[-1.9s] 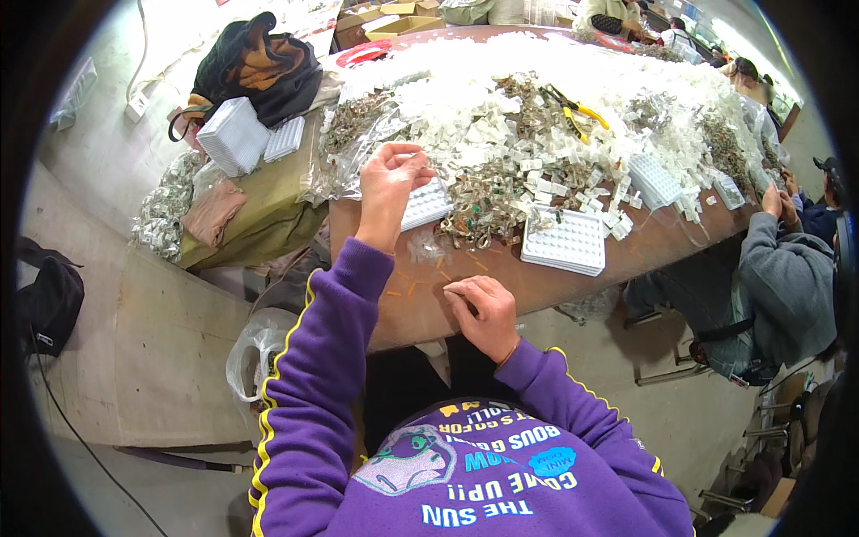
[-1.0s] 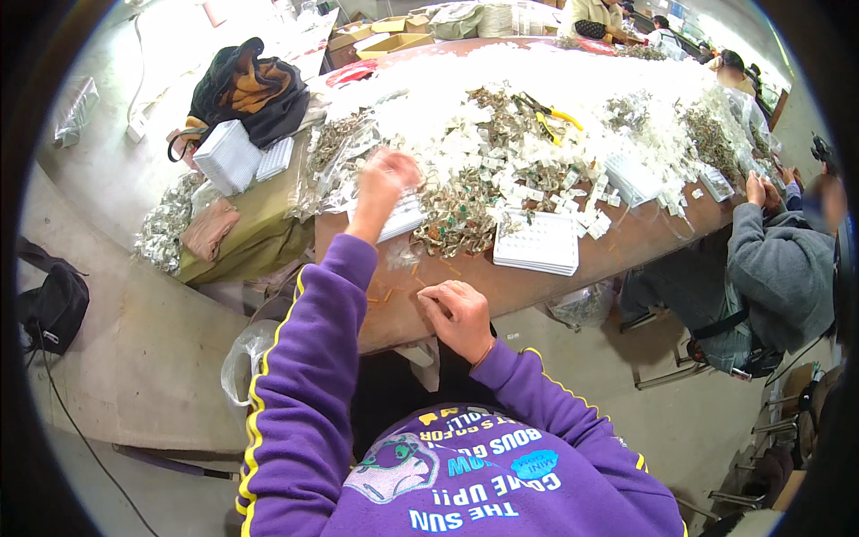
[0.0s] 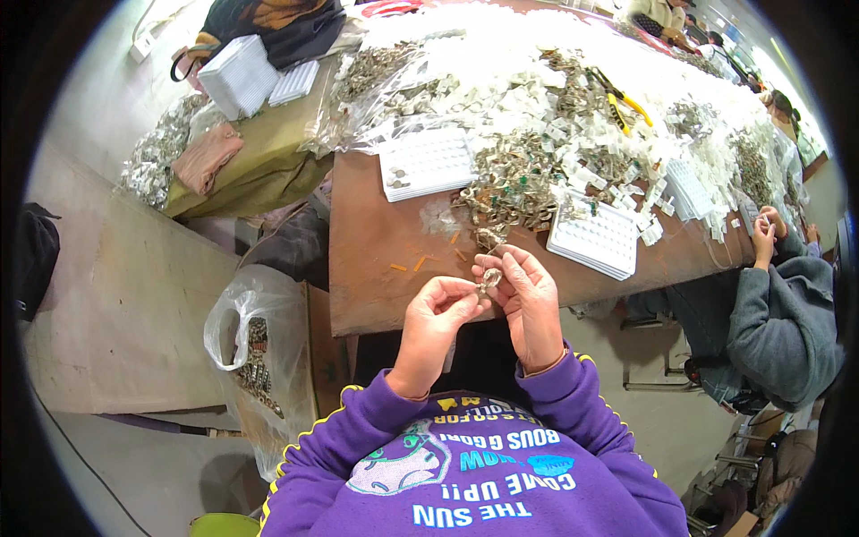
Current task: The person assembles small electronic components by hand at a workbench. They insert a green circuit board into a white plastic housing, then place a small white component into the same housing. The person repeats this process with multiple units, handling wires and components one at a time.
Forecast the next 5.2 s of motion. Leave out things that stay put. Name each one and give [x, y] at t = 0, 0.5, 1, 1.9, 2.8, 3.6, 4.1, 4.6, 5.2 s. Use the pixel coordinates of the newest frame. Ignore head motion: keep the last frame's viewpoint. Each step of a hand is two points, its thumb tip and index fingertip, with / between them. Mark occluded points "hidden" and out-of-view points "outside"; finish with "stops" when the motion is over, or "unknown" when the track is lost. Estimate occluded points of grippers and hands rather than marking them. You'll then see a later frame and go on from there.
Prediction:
coiled LED wire with green circuit board: [490, 279] [481, 284] [488, 289] [481, 327] [493, 324] [476, 314] [492, 317] [501, 329] [489, 328]
coiled LED wire with green circuit board: [489, 239] [451, 230] [458, 256] [464, 268] [450, 253] [406, 217] stops
left hand: [470, 297]/[471, 286] [446, 274]/[441, 258] [451, 261]/[450, 252] [449, 270]/[450, 260] [433, 254]/[431, 246] [452, 265]/[452, 252] [453, 274]/[456, 265] [452, 271]/[458, 262] [474, 282]/[475, 272]
right hand: [508, 257]/[495, 248] [477, 258]/[474, 241] [483, 260]/[473, 250] [492, 260]/[478, 246] [486, 261]/[468, 247] [479, 268]/[466, 263] [470, 284]/[464, 291] [479, 293]/[476, 300] [483, 287]/[480, 277]

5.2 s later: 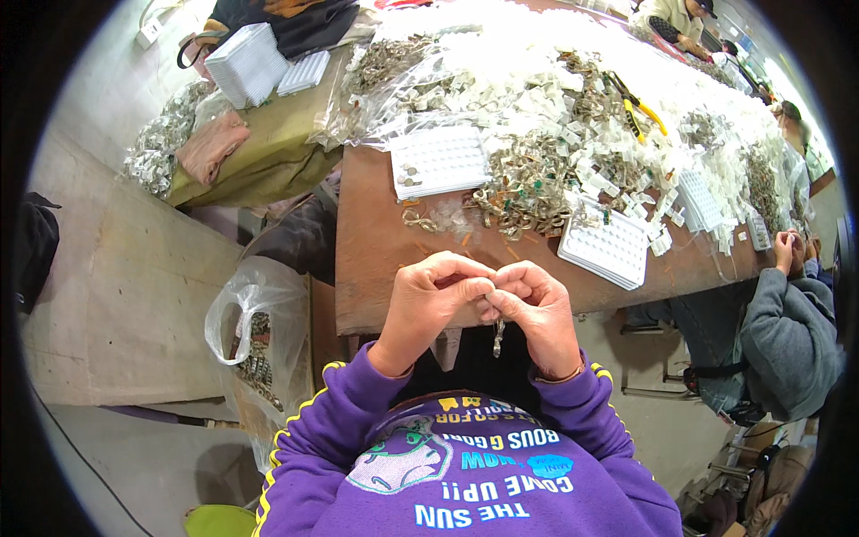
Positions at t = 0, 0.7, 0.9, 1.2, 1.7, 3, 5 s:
coiled LED wire with green circuit board: [498, 334] [515, 325] [530, 336] [560, 340] [546, 336] [484, 360] [428, 285]
white plastic hinged housing: hidden hidden hidden hidden [537, 182] [454, 311] [400, 224]
left hand: [484, 287]/[486, 277] [504, 238]/[513, 221] [537, 127]/[547, 118] [532, 103]/[542, 100] [531, 174]/[538, 172] [458, 335]/[445, 320] [384, 230]/[393, 226]
right hand: [494, 292]/[490, 282] [517, 285]/[515, 280] [532, 302]/[532, 294] [559, 314]/[559, 306] [545, 305]/[546, 298] [469, 335]/[470, 332] [452, 231]/[449, 216]

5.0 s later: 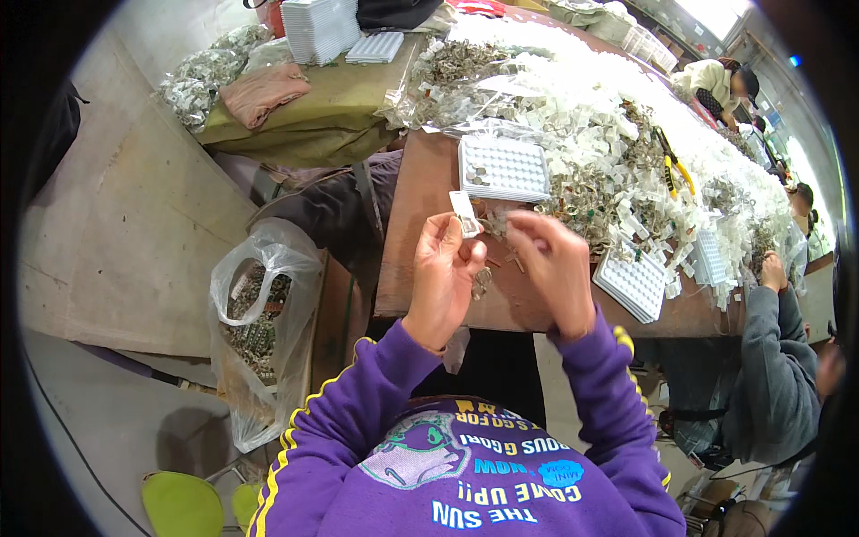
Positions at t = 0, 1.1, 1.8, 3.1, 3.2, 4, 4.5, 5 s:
silver button battery: [482, 172] hidden hidden hidden [465, 221] [479, 233] stops
right hand: [513, 236]/[513, 222] [478, 164]/[472, 155] [476, 166]/[478, 162] [490, 239]/[478, 225] [493, 234]/[480, 214] [487, 181]/[482, 177] [505, 176]/[495, 169] [507, 194]/[504, 181]

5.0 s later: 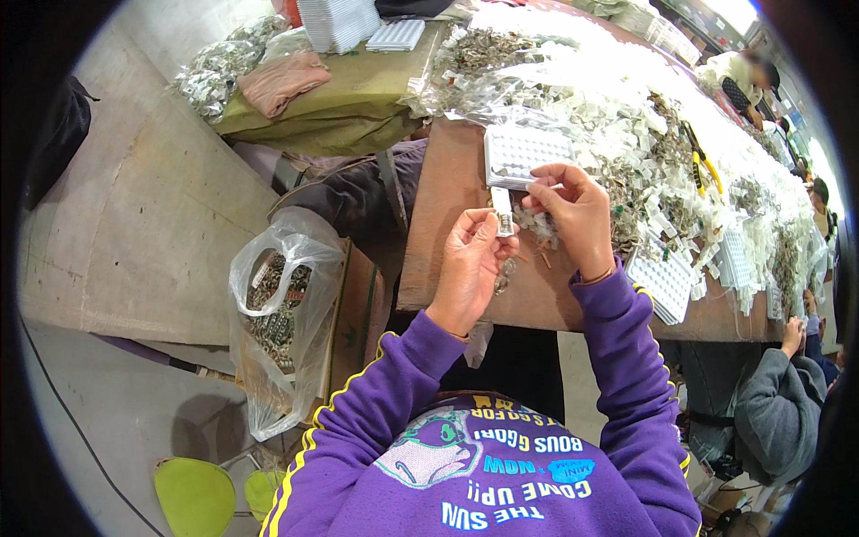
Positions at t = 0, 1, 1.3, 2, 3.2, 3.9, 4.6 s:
coiled LED wire with green circuit board: [503, 277] [506, 277] [505, 280] [511, 298] [526, 312] [493, 268] [488, 272]
white plastic hinged housing: [502, 216] [514, 221] [517, 224] [530, 240] [544, 276] [495, 226] [499, 227]
silver button battery: [505, 226] [517, 235] [520, 240] [527, 253] hidden hidden hidden
silver button battery: hidden [517, 214] [516, 227] [530, 244] hidden hidden hidden
left hand: [486, 215]/[496, 214] [501, 223]/[504, 219] [505, 226]/[507, 222] [514, 235]/[527, 231] [537, 276]/[544, 266] [477, 223]/[485, 215] [488, 232]/[492, 220]
right hand: [534, 187]/[532, 173] [530, 222]/[525, 197] [528, 228]/[524, 207] [544, 220]/[541, 206] [548, 284]/[548, 263] [567, 248]/[567, 233] [546, 244]/[548, 238]

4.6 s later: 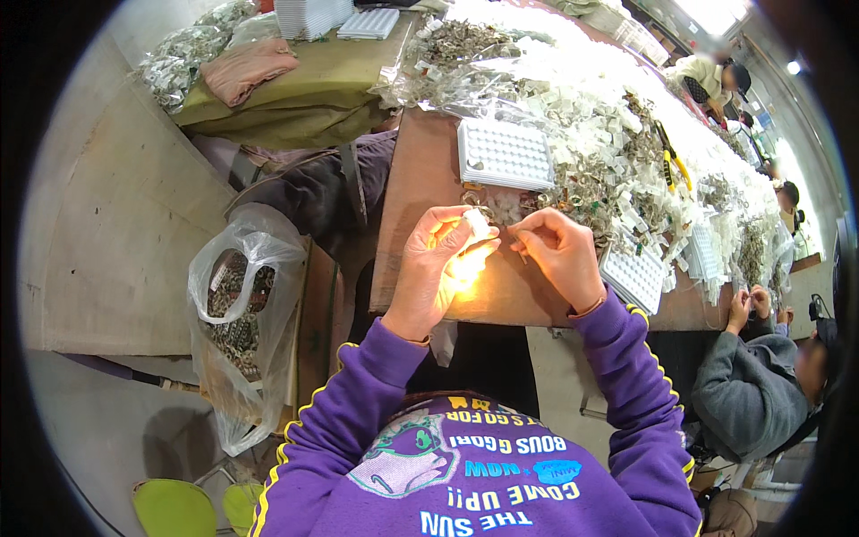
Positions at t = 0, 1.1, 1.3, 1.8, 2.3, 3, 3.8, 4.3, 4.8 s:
coiled LED wire with green circuit board: [466, 270] [471, 273] [471, 274] [468, 312] [449, 290] [468, 315] [476, 316] stops
white plastic hinged housing: [476, 223] [488, 238] [487, 237] [486, 259] [455, 246] [489, 265] [495, 270] stops
small clear plastic tab: [507, 234] [504, 232] [506, 228] hidden hidden [501, 260] hidden hidden hidden
left hand: [466, 228]/[469, 215] [475, 231]/[490, 221] [469, 227]/[487, 218] [469, 255]/[484, 238] [452, 250]/[462, 231] [481, 277]/[485, 247] [488, 281]/[486, 257] stops
right hand: [522, 240]/[523, 233] [513, 233]/[512, 216] [517, 232]/[519, 216] [534, 247]/[536, 247] [525, 255]/[526, 255] [512, 264]/[511, 257] [509, 280]/[510, 262] stops

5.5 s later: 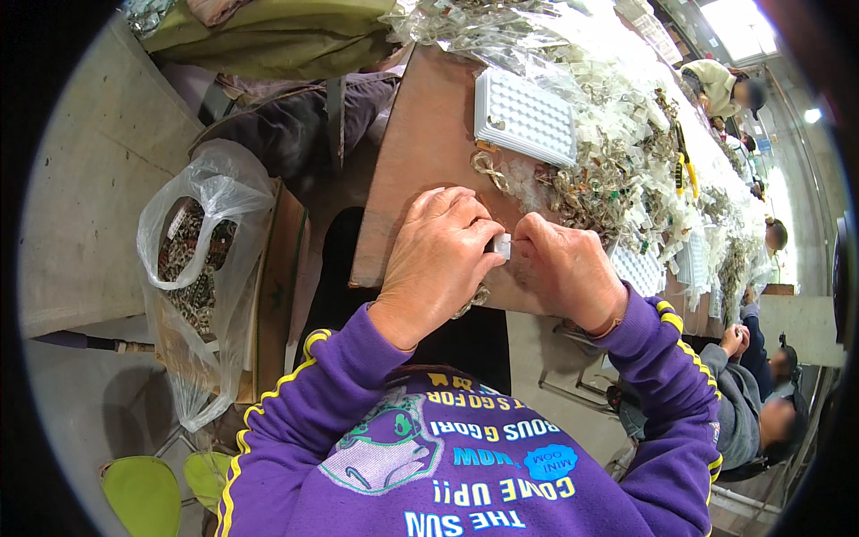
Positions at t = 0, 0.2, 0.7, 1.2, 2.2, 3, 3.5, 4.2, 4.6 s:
right hand: [522, 257]/[527, 239] [512, 261]/[521, 240] [512, 261]/[519, 242] [509, 264]/[510, 243] [517, 258]/[523, 242] [515, 258]/[523, 243] [510, 257]/[512, 240] [528, 253]/[536, 237] [526, 246]/[530, 238]

